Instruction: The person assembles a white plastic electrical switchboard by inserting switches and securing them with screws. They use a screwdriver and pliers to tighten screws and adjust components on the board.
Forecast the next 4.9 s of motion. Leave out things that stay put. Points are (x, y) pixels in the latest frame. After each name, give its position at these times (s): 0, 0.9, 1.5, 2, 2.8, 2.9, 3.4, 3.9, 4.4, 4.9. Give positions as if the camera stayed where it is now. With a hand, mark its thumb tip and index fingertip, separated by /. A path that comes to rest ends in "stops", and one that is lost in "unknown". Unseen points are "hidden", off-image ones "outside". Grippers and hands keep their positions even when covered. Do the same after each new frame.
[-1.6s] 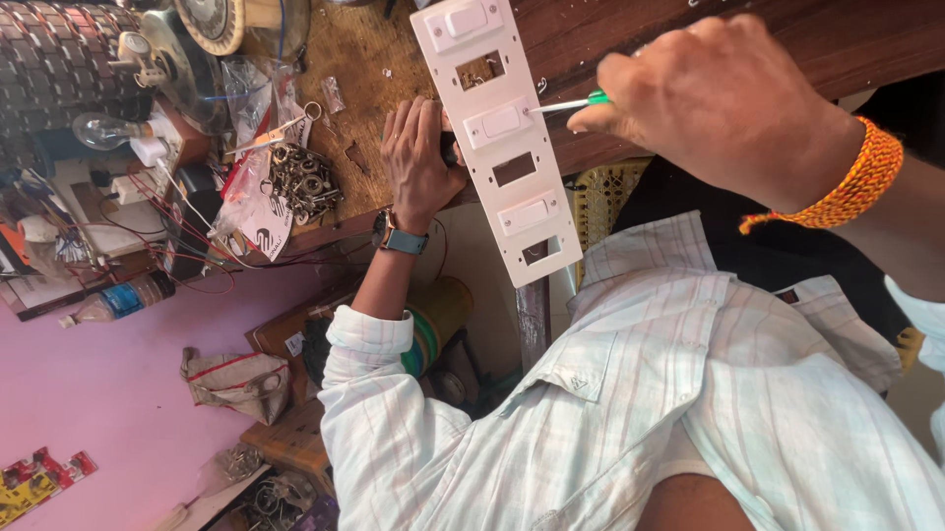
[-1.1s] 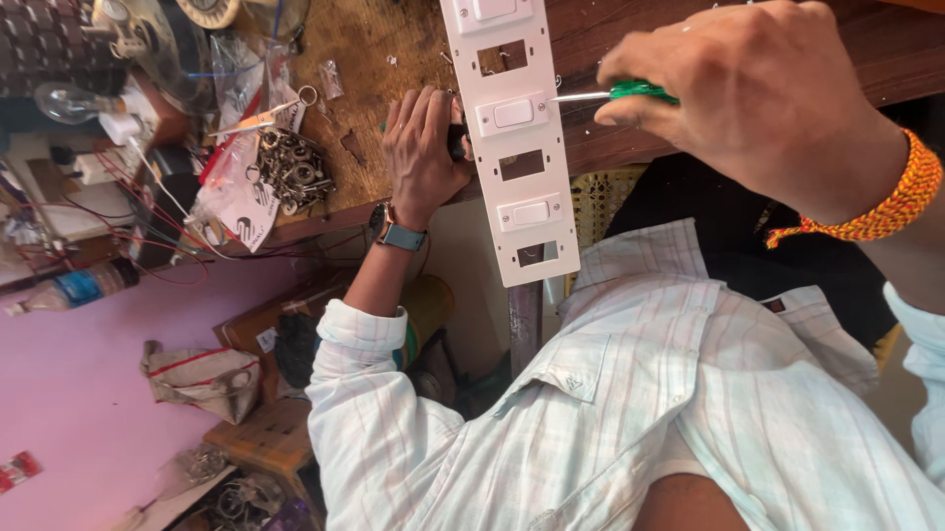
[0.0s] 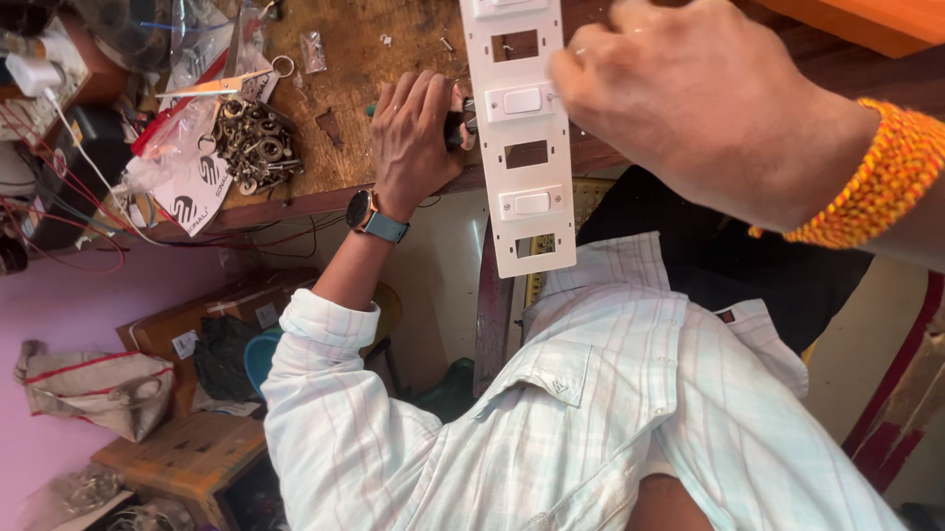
white plastic switchboard plate: (520, 106) (534, 103) (541, 109) (548, 123) (554, 120) (554, 118) (556, 117) (562, 119) (561, 111) (569, 99)
green-handled screwdriver: (615, 90) (588, 84) (562, 101) (565, 98) (576, 100) (590, 92) (582, 91) (563, 85) (566, 85) (573, 53)
pink-handled pliers: (459, 122) (472, 119) (479, 119) (482, 125) (483, 122) (483, 122) (481, 121) (479, 126) (479, 121) (479, 114)
white rocker switch: (520, 102) (535, 98) (544, 105) (562, 122) (565, 122) (566, 120) (566, 118) (566, 119) (564, 110) (563, 92)
right hand: (598, 106)/(632, 66) (585, 114)/(644, 60) (573, 125)/(624, 76) (578, 117)/(621, 65) (602, 109)/(682, 78) (596, 114)/(658, 77) (582, 115)/(638, 66) (570, 104)/(627, 55) (584, 88)/(652, 32) (590, 65)/(649, 11)

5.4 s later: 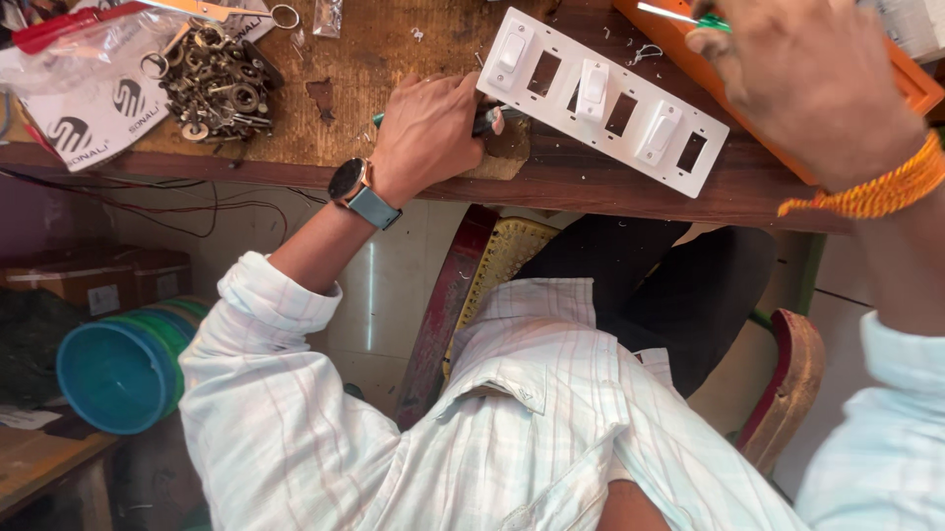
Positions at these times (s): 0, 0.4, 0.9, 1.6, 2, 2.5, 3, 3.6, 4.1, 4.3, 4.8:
white plastic switchboard plate: (602, 102) (589, 87) (668, 88) (585, 93) (579, 101) (582, 100) (606, 120) (576, 125) (575, 133) (586, 126) (594, 126)
green-handled screwdriver: (703, 22) (613, 92) (714, 70) hidden hidden (606, 156) (641, 175) (626, 175) (622, 175) (627, 168) (635, 160)
pink-handled pliers: (489, 118) (492, 109) (525, 89) (501, 99) stops
white rocker switch: (592, 90) (586, 81) (682, 51) (608, 73) (604, 63) (601, 52) (624, 68) (573, 70) (574, 73) (592, 67) (599, 68)
left hand: (477, 126)/(466, 105) (480, 120)/(468, 105) (519, 125)/(492, 76) (493, 69)/(577, 65) (544, 159)/(546, 117) (541, 162)/(536, 134) (574, 182)/(578, 153) (564, 169)/(568, 152) (565, 150)/(565, 148) (558, 158)/(565, 145) (564, 171)/(569, 150)
right hand: (684, 51)/(719, 21) (581, 150)/(600, 16) (688, 88)/(671, 11) (601, 140)/(568, 81) (605, 106)/(551, 86) (571, 157)/(577, 133) (596, 164)/(608, 152) (583, 171)/(592, 151) (579, 171)/(590, 160) (584, 167)/(594, 158) (590, 160)/(601, 156)

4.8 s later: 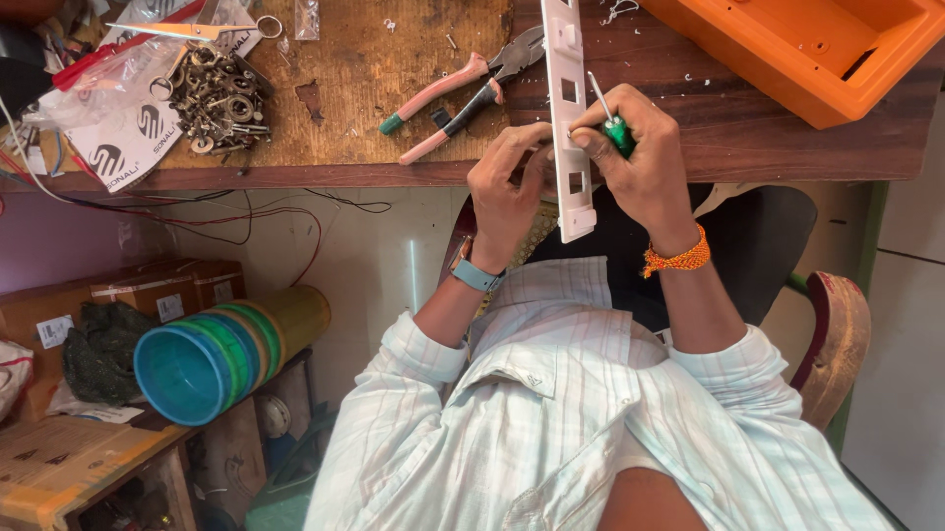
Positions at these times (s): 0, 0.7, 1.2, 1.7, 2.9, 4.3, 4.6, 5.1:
white plastic switchboard plate: (569, 97) (565, 129) (561, 134) (560, 134) (561, 135) (559, 130) (560, 126) (568, 117)
green-handled screwdriver: (614, 127) (669, 114) (640, 155) (640, 150) (638, 148) (637, 146) (632, 143) (630, 138)
white rocker switch: (565, 35) (568, 145) (565, 147) (564, 147) (563, 147) (562, 145) (562, 142) (570, 134)
left hand: (547, 147)/(547, 126) (549, 153)/(557, 134) (540, 153)/(543, 143) (538, 154)/(540, 142) (537, 152)/(540, 145) (539, 148)/(548, 136) (540, 145)/(547, 133) (549, 138)/(552, 126)
right hand: (566, 134)/(580, 127) (670, 127)/(667, 111) (621, 165)/(641, 147) (623, 165)/(641, 148) (631, 142)/(640, 134) (614, 163)/(659, 150) (618, 168)/(655, 153) (626, 154)/(669, 144)

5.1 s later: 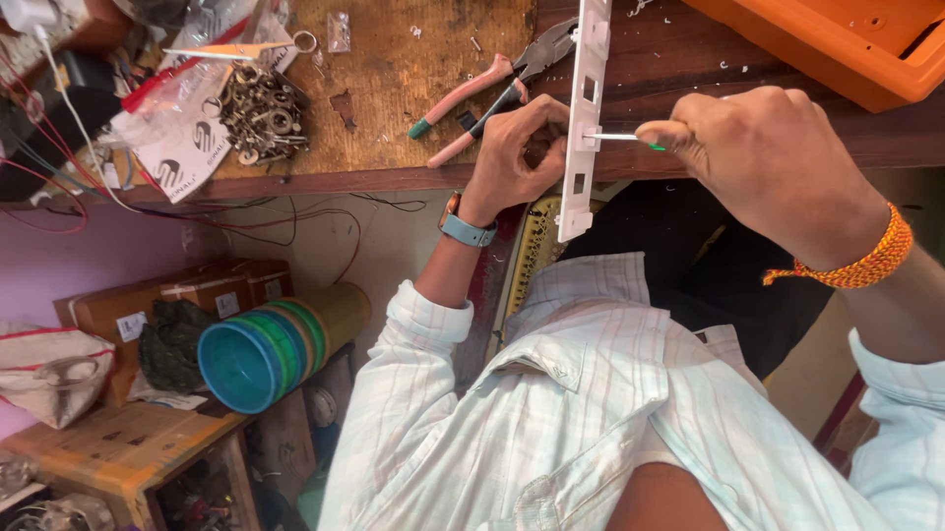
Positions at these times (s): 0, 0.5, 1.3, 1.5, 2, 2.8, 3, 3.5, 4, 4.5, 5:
white plastic switchboard plate: (585, 118) (587, 112) (590, 110) (592, 109) (585, 107) (577, 108) (583, 105) (588, 91) (552, 88) (552, 88) (574, 94)
green-handled screwdriver: (647, 139) (637, 143) (666, 133) (656, 136) (662, 125) (650, 115) (700, 69) (695, 76) (690, 82) (708, 83) (775, 66)
white rocker switch: (588, 136) (588, 137) (596, 132) (599, 132) (595, 130) (588, 127) (594, 125) (596, 110) (632, 101) (639, 99) (709, 72)
left hand: (566, 140)/(569, 128) (570, 139)/(572, 127) (570, 132)/(572, 118) (572, 129)/(574, 115) (567, 125)/(579, 103) (563, 116)/(573, 108) (564, 111)/(571, 118) (542, 84)/(558, 104) (444, 62)/(455, 71) (466, 24)/(441, 23) (593, 106)/(621, 63)
right hand: (642, 155)/(689, 143) (636, 160)/(674, 140) (645, 158)/(682, 125) (652, 140)/(703, 137) (634, 149)/(667, 120) (654, 139)/(687, 107) (658, 102)/(675, 81) (598, 125)/(586, 93) (622, 115)/(645, 77) (635, 105)/(661, 67) (743, 60)/(722, 40)

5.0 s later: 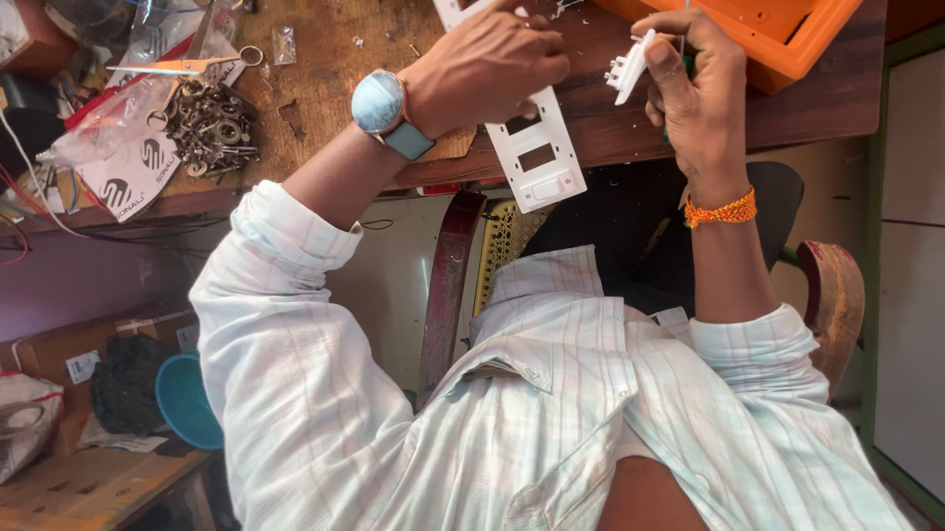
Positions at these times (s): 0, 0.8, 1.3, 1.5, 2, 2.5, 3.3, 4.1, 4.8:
white plastic switchboard plate: (514, 97) (512, 114) (475, 129) (477, 122) (520, 121) (538, 122) (546, 147) (328, 182) (281, 193)
green-handled screwdriver: (687, 56) hidden hidden hidden (580, 210) (591, 143) (596, 171) (574, 151) (360, 5)
white rocker switch: (631, 66) (546, 103) (497, 101) (498, 96) (525, 120) (532, 145) (537, 168) (348, 186) (272, 182)
left hand: (533, 108)/(555, 67) (497, 60)/(509, 47) (470, 74)/(485, 68) (476, 84)/(483, 61) (501, 119)/(494, 83) (514, 151)/(509, 111) (515, 176)/(514, 140) (338, 183)/(359, 164) (278, 194)/(301, 163)
right hand: (656, 50)/(639, 38) (549, 104)/(560, 80) (471, 124)/(492, 54) (496, 104)/(515, 41) (566, 123)/(541, 107) (530, 150)/(547, 116) (550, 166)/(550, 147) (528, 115)/(532, 107) (367, 14)/(373, 7)

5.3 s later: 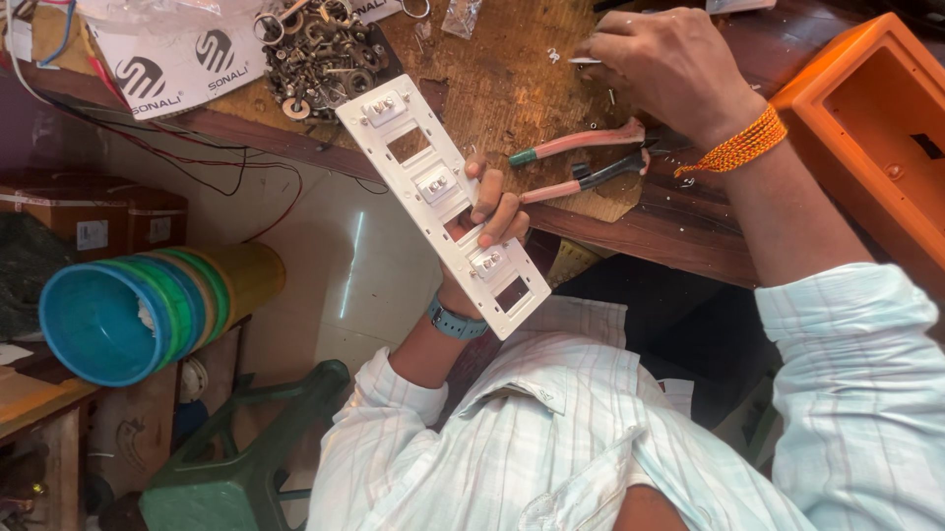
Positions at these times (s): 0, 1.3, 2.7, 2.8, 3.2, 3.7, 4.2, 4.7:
white plastic switchboard plate: (443, 204) (635, 243) (664, 251) (676, 248) (677, 241) (681, 241) (683, 249) (684, 248)
green-handled screwdriver: (591, 60) (709, 272) (731, 259) (738, 256) (752, 254) (735, 249) (732, 255) (739, 251)
white rocker switch: (436, 184) (633, 241) (667, 236) (679, 235) (680, 228) (682, 228) (686, 234) (686, 235)
left hand: (450, 185)/(473, 175) (611, 229)/(633, 227) (653, 212)/(659, 202) (659, 213)/(662, 201) (668, 205)/(666, 196) (666, 206)/(661, 196) (665, 210)/(657, 207) (671, 210)/(663, 212)
right hand: (598, 66)/(603, 51) (655, 242)/(661, 241) (689, 232)/(697, 218) (693, 230)/(704, 215) (706, 225)/(717, 209) (697, 228)/(710, 205) (702, 230)/(712, 216) (703, 223)/(714, 215)

